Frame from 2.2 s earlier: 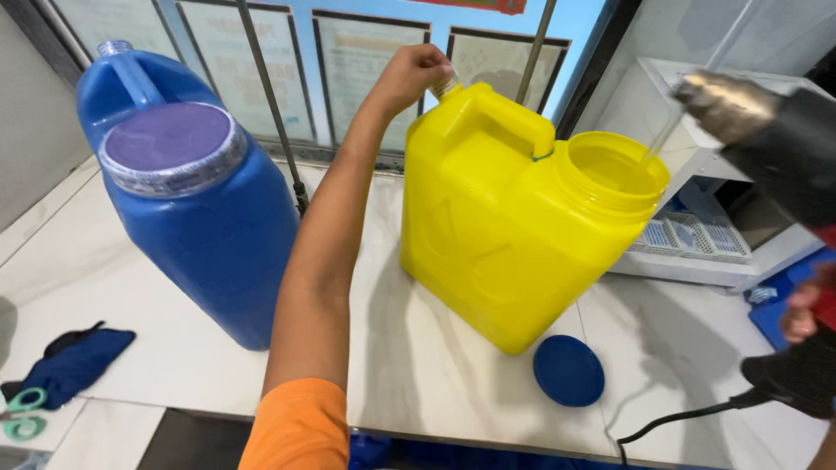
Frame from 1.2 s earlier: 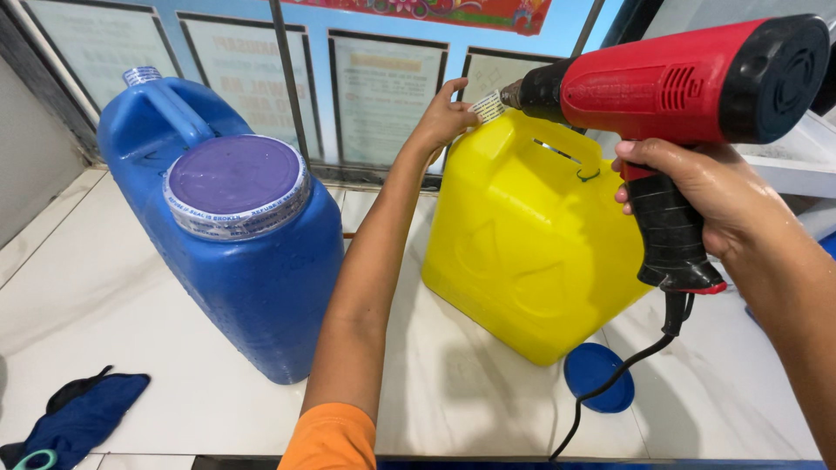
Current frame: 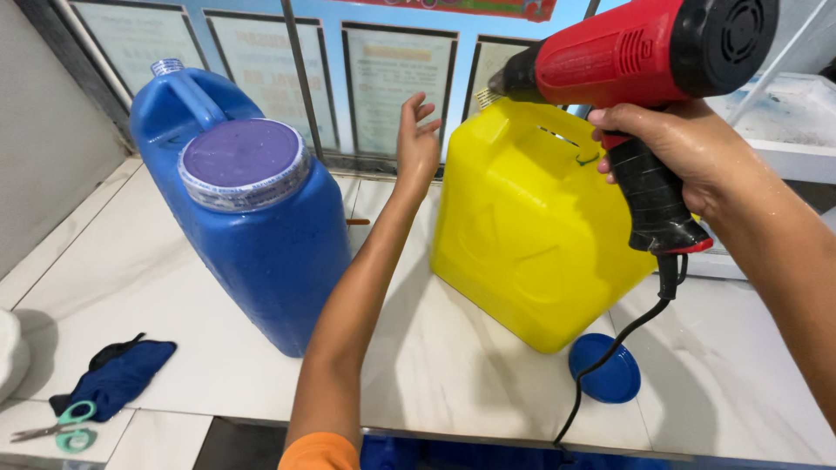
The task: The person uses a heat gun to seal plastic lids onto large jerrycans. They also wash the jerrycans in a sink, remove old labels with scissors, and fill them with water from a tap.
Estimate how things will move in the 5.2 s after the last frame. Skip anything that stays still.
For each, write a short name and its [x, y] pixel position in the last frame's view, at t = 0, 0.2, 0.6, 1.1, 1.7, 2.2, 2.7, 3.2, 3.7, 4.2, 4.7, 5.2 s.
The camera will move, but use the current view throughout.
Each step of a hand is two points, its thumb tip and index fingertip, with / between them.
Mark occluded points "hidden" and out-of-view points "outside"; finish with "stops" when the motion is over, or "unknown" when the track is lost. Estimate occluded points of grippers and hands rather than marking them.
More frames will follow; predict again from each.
red and black heat gun: [620, 63] [676, 102] outside outside [827, 284] [722, 301] [730, 299] [728, 293] [725, 291] [705, 292] [654, 297] [640, 294]
small printed shrink seal: hidden hidden hidden hidden [647, 289] [626, 321] [640, 325] [561, 300] [566, 305] [551, 309] [542, 308] [541, 307]
left hand: [428, 134]/[423, 94] [434, 209]/[446, 179] [665, 305]/[669, 293] [622, 232]/[621, 228] [589, 289]/[589, 292] [565, 319]/[555, 325] [579, 317]/[567, 320] [530, 304]/[529, 299] [524, 307]/[524, 306] [528, 313]/[525, 307] [502, 309]/[498, 298] [497, 309]/[497, 295]
right hand: [593, 120]/[597, 113] [659, 179]/[647, 173] outside outside/[828, 328] [810, 323]/[777, 319] [716, 336]/[697, 338] [726, 336]/[699, 323] [729, 330]/[697, 314] [726, 325]/[692, 310] [707, 324]/[684, 328] [660, 326]/[648, 328] [646, 321]/[633, 322]

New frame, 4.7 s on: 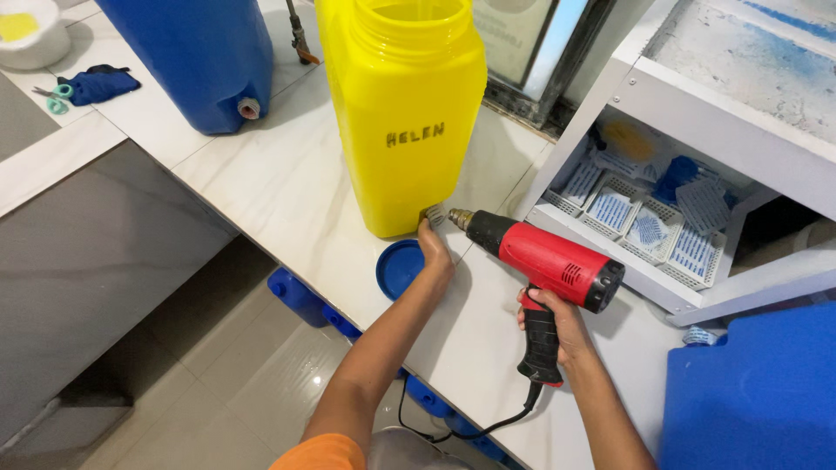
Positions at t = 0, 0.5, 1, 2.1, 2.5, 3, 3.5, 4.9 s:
red and black heat gun: [542, 258] [529, 247] [532, 256] [776, 47] [789, 52] stops
round blue lid: [402, 269] [402, 269] [402, 269] [407, 266] [471, 253] [463, 254] [473, 259] [542, 275]
large printed shrink band: hidden hidden hidden hidden hidden hidden [590, 242] [541, 259]
left hand: [425, 214]/[437, 209] [422, 212]/[436, 204] [420, 215]/[432, 202] [422, 300]/[429, 290] [466, 250]/[471, 256] [455, 240]/[466, 243] [472, 240]/[483, 248] [525, 251]/[539, 255]
right hand: [534, 291]/[526, 291] [522, 278]/[515, 277] [524, 283]/[519, 287] [752, 114]/[789, 92] [586, 176]/[591, 172] [632, 149]/[636, 139] [590, 241]/[628, 208] [577, 274]/[586, 248]

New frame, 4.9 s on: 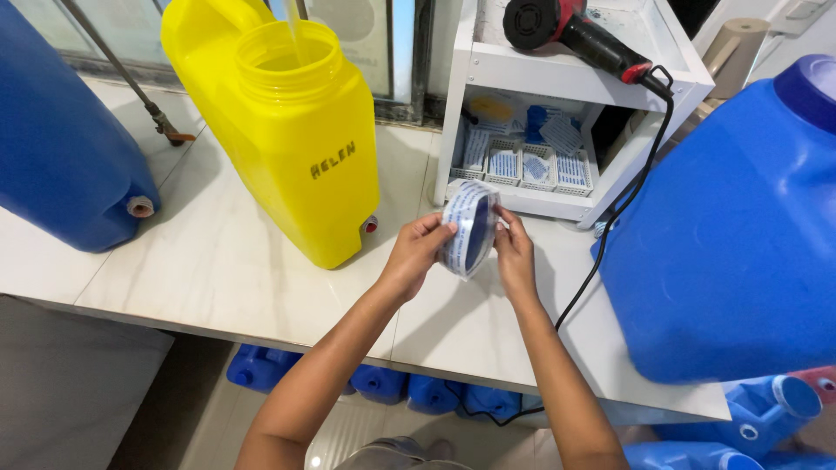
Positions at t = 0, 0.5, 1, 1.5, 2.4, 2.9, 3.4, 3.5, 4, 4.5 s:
red and black heat gun: [555, 18] [555, 18] [555, 18] [551, 20] [578, 297] [571, 325] [584, 347] [591, 346] [616, 317] [637, 299]
round blue lid: [473, 231] [470, 227] [470, 222] [445, 209] [455, 195] [463, 192] [474, 185] [477, 182] [475, 190] [482, 205]
large printed shrink band: [465, 227] [471, 223] [473, 217] [454, 206] [463, 193] [471, 190] [471, 187] [474, 186] [470, 189] [474, 202]
left hand: [451, 224]/[462, 223] [463, 227]/[474, 224] [465, 221]/[476, 219] [443, 186]/[449, 197] [455, 177]/[457, 179] [464, 173]/[468, 176] [449, 160]/[456, 162] [446, 160]/[455, 161] [431, 173]/[443, 169] [450, 188]/[462, 191]
right hand: [497, 228]/[494, 205] [490, 222]/[494, 198] [485, 223]/[475, 213] [557, 61]/[579, 41] [552, 339]/[550, 321] [536, 357]/[535, 341] [551, 378]/[547, 358] [557, 376]/[551, 357] [589, 359]/[571, 340] [607, 344]/[583, 325]

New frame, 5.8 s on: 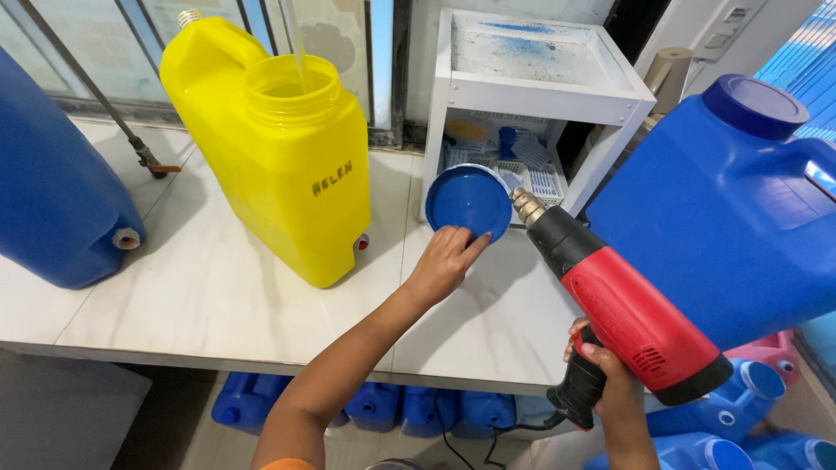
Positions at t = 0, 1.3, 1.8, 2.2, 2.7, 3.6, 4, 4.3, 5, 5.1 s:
red and black heat gun: [624, 307] hidden hidden hidden hidden [512, 65] hidden hidden hidden hidden
round blue lid: [468, 205] [409, 282] [409, 282] [409, 282] [409, 282] [409, 282] [409, 282] [409, 282] hidden hidden
blue jerrycan with purple lid: [55, 183] [55, 183] [55, 183] outside outside outside outside outside outside outside
large printed shrink band: [468, 201] [409, 282] [409, 282] [409, 282] [409, 282] [409, 282] [409, 282] [409, 282] hidden hidden
left hand: [464, 254]/[489, 234] [199, 273]/[214, 251] outside [9, 59]/[7, 45] outside [220, 404]/[224, 399] [303, 447]/[299, 444] outside outside outside
right hand: [588, 351]/[577, 330] [451, 134]/[447, 119] [155, 226]/[156, 239] [192, 235]/[191, 234] [193, 268]/[204, 275] outside outside outside outside outside

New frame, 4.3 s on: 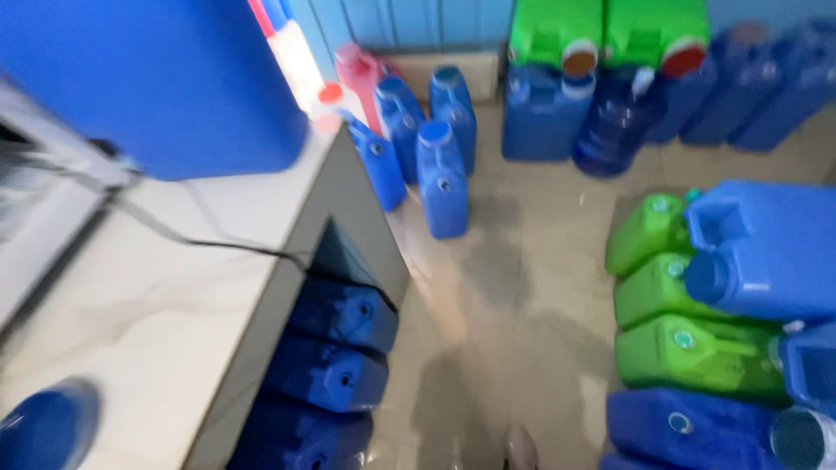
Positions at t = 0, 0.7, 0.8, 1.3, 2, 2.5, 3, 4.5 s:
blue jerrycan with purple lid: outside [498, 261] [509, 225] [549, 179] hidden hidden hidden hidden
left hand: [380, 436]/[378, 446] [506, 262]/[487, 256] [508, 238]/[485, 223] [550, 320]/[557, 319] outside outside outside unknown
right hand: [572, 430]/[567, 430] [690, 420]/[684, 423] [700, 435]/[694, 437] outside outside outside unknown

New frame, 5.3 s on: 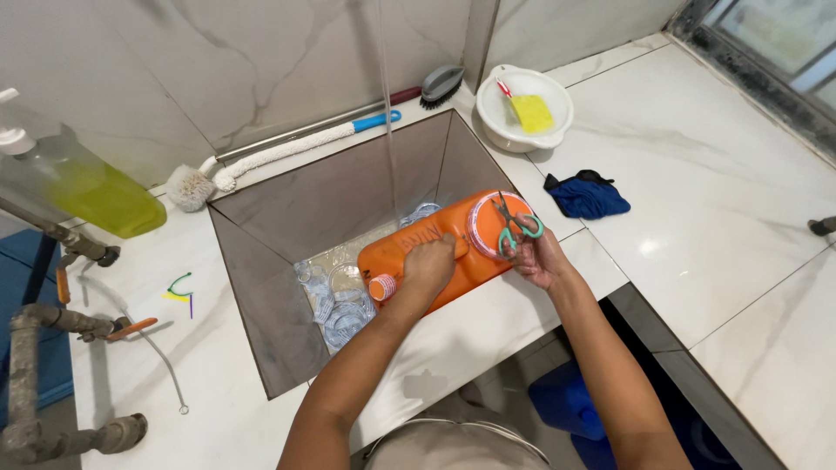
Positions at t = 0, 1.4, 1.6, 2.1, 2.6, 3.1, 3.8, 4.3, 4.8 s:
orange jerrycan: [444, 251] [396, 259] [370, 251] [364, 238] [353, 242] [359, 239] [363, 234] stops
green-handled scissors: [512, 227] [453, 158] [429, 121] [379, 152] [439, 215] [421, 207] [427, 210] [432, 217] [412, 224]
worn white seal strip: [500, 225] [442, 221] [420, 195] hidden hidden hidden hidden hidden hidden
left hand: [443, 252]/[444, 249] [378, 250]/[369, 238] [333, 253]/[324, 252] [358, 171]/[353, 174] [334, 186]/[337, 190] [356, 188]/[359, 192] [370, 192]/[371, 194] stops
right hand: [520, 212]/[512, 245] [460, 158]/[458, 150] [441, 125]/[437, 112] [382, 164]/[390, 173] [441, 205]/[447, 235] [432, 213]/[427, 199] [435, 218]/[433, 204] [442, 220]/[437, 209] [426, 222]/[421, 214]

